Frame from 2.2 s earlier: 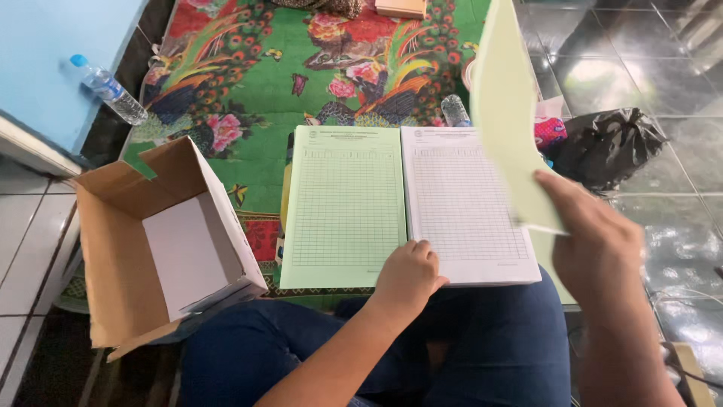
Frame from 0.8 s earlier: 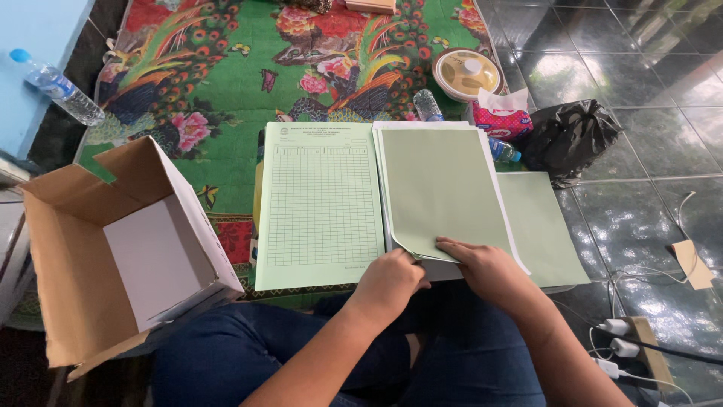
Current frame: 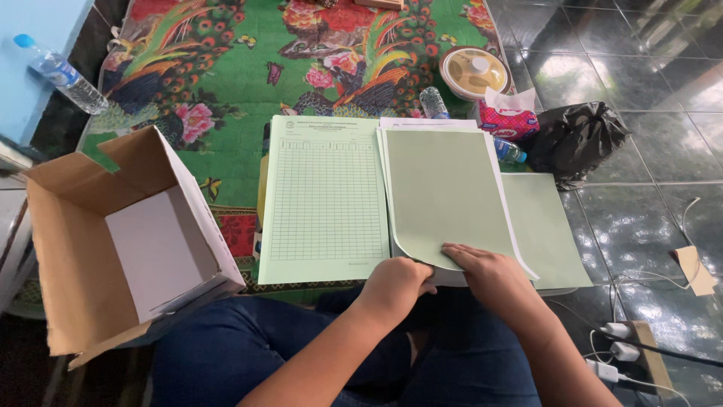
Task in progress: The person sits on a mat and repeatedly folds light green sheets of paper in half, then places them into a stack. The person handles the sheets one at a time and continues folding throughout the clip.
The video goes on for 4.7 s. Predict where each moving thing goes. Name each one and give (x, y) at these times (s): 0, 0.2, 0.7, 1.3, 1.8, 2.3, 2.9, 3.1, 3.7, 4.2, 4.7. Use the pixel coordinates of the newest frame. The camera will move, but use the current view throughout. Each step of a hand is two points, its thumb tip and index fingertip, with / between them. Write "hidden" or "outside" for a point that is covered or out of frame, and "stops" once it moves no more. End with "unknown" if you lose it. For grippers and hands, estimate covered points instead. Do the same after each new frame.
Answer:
bundle of light green and white sheets: (447, 198) (446, 197) (424, 157) (319, 185) (333, 170) (446, 178) (440, 197) (438, 197) (440, 187) (326, 178) (407, 142)
left hand: (433, 287)/(416, 289) (437, 281)/(421, 286) (290, 291)/(285, 247) (287, 270)/(264, 271) (307, 212)/(316, 195) (417, 291)/(413, 276) (392, 277)/(400, 292) (412, 272)/(405, 285) (388, 251)/(377, 249) (287, 273)/(280, 257) (370, 253)/(377, 244)
right hand: (470, 268)/(447, 252) (450, 282)/(441, 255) (473, 201)/(453, 179) (340, 248)/(323, 241) (351, 196)/(366, 210) (487, 255)/(446, 228) (455, 286)/(439, 253) (453, 283)/(438, 258) (474, 256)/(468, 243) (340, 238)/(331, 240) (463, 149)/(465, 151)

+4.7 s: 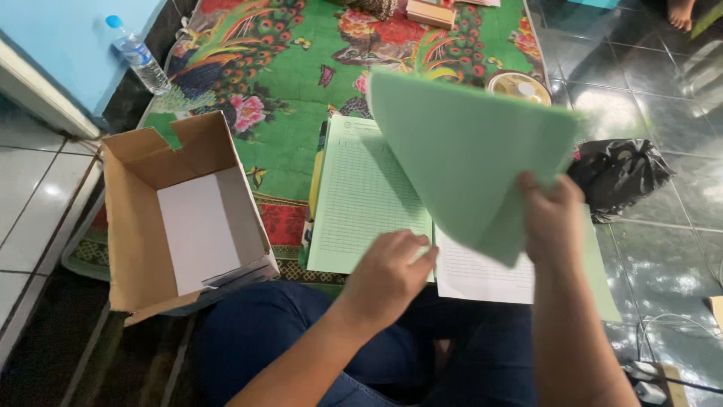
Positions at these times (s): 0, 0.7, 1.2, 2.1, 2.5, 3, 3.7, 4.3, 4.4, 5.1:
bundle of light green and white sheets: (469, 158) (507, 232) (463, 158) (548, 137) (493, 206) (450, 131) (383, 195) (384, 198) (385, 191) (501, 202)
left hand: (430, 258)/(438, 251) (465, 279)/(460, 289) (356, 286)/(343, 255) (445, 258)/(450, 273) (453, 278)/(447, 280) (346, 285)/(340, 247) (336, 263)/(325, 266) (334, 251)/(331, 248) (348, 232)/(347, 227) (458, 292)/(453, 278)
right hand: (526, 171)/(525, 174) (498, 297)/(480, 271) (476, 228)/(455, 205) (627, 167)/(622, 176) (511, 270)/(486, 251) (483, 203)/(469, 184) (365, 263)/(365, 248) (351, 270)/(364, 244) (382, 250)/(381, 232) (517, 276)/(489, 256)

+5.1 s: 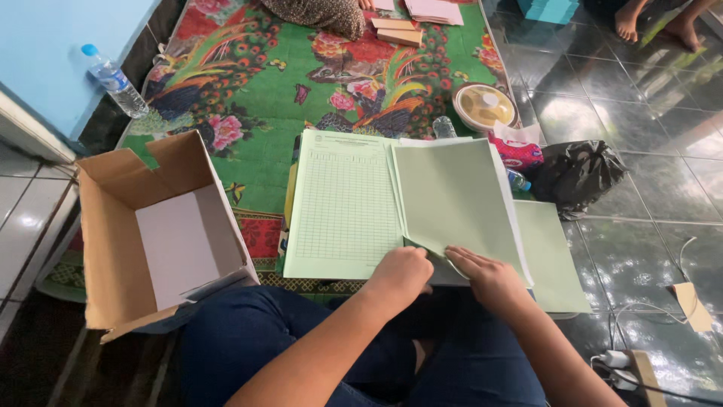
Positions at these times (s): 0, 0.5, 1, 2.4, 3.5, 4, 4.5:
bundle of light green and white sheets: (458, 203) (452, 201) (351, 194) (451, 142) (356, 183) (345, 202) (344, 202)
left hand: (425, 291)/(419, 278) (415, 257)/(414, 265) (313, 280)/(292, 278) (419, 253)/(421, 256) (323, 270)/(309, 248) (307, 281)/(296, 273) (298, 272)/(291, 278)
right hand: (476, 272)/(449, 255) (474, 262)/(469, 244) (354, 249)/(342, 246) (509, 163)/(510, 161) (355, 233)/(337, 227) (345, 260)/(334, 252) (339, 262)/(329, 250)

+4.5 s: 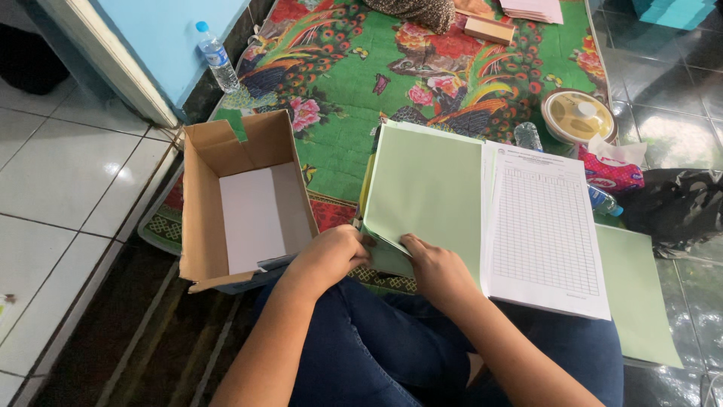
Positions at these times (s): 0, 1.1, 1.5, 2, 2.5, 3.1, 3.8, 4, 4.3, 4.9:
bundle of light green and white sheets: (426, 198) (552, 224) (539, 176) (426, 195) (427, 196) (428, 200) (604, 185) (557, 226) (556, 228) (551, 197)
left hand: (372, 260)/(364, 265) (495, 289)/(489, 289) (391, 275)/(391, 241) (381, 253)/(357, 261) (379, 272)/(360, 269) (373, 255)/(360, 263) (505, 297)/(492, 285) (491, 288)/(486, 292) (489, 284)/(484, 294) (396, 273)/(389, 249)
right hand: (412, 258)/(403, 245) (550, 295)/(529, 269) (556, 212)/(557, 208) (418, 253)/(406, 243) (418, 253)/(407, 246) (407, 269)/(402, 245) (587, 258)/(565, 236) (554, 300)/(531, 270) (551, 304)/(530, 270) (566, 251)/(560, 227)

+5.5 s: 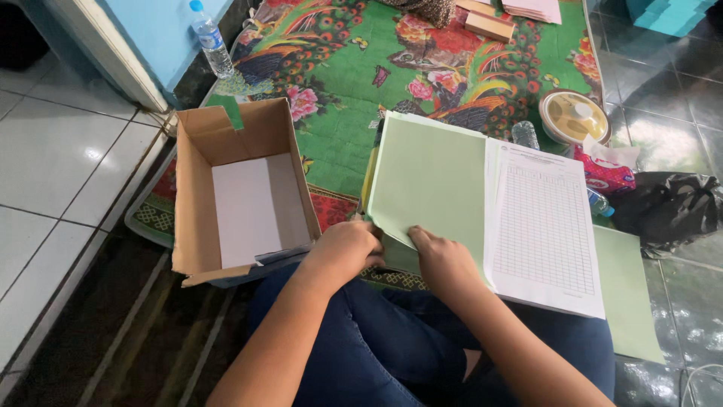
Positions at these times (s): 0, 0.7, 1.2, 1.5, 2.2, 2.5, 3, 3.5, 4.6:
bundle of light green and white sheets: (430, 189) (518, 169) (562, 221) (553, 226) (558, 222) (529, 161) (430, 191) (642, 145) (558, 195)
left hand: (394, 258)/(374, 251) (505, 224)/(516, 198) (506, 298)/(491, 284) (492, 293)/(487, 297) (513, 268)/(522, 280) (386, 279)/(382, 245) (381, 254)/(362, 258) (519, 261)/(520, 268) (460, 253)/(475, 223)
right hand: (425, 251)/(412, 238) (560, 184)/(554, 186) (562, 279)/(547, 267) (556, 305)/(540, 274) (569, 310)/(542, 269) (558, 221)/(552, 210) (424, 254)/(416, 248) outside (589, 237)/(593, 243)

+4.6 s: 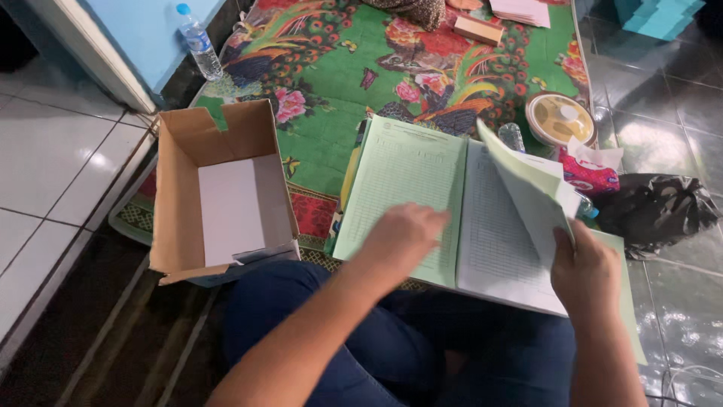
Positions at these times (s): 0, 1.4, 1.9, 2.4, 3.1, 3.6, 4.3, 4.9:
bundle of light green and white sheets: (531, 192) (533, 221) (529, 219) (527, 221) (405, 179) (412, 186) (663, 111) (538, 222)
white printed form sheet: hidden hidden hidden hidden (516, 234) (516, 234) (503, 230) (458, 215)
left hand: (433, 250)/(446, 220) (478, 285)/(469, 285) (478, 286)/(469, 288) (490, 269)/(487, 273) (360, 255)/(341, 250) (456, 322)/(456, 327) (489, 301)/(492, 310) (467, 300)/(479, 300)
right hand: (561, 234)/(564, 240) (536, 286)/(513, 263) (519, 298)/(509, 270) (518, 301)/(514, 269) (403, 236)/(391, 232) (415, 216)/(422, 228) outside (521, 296)/(501, 268)

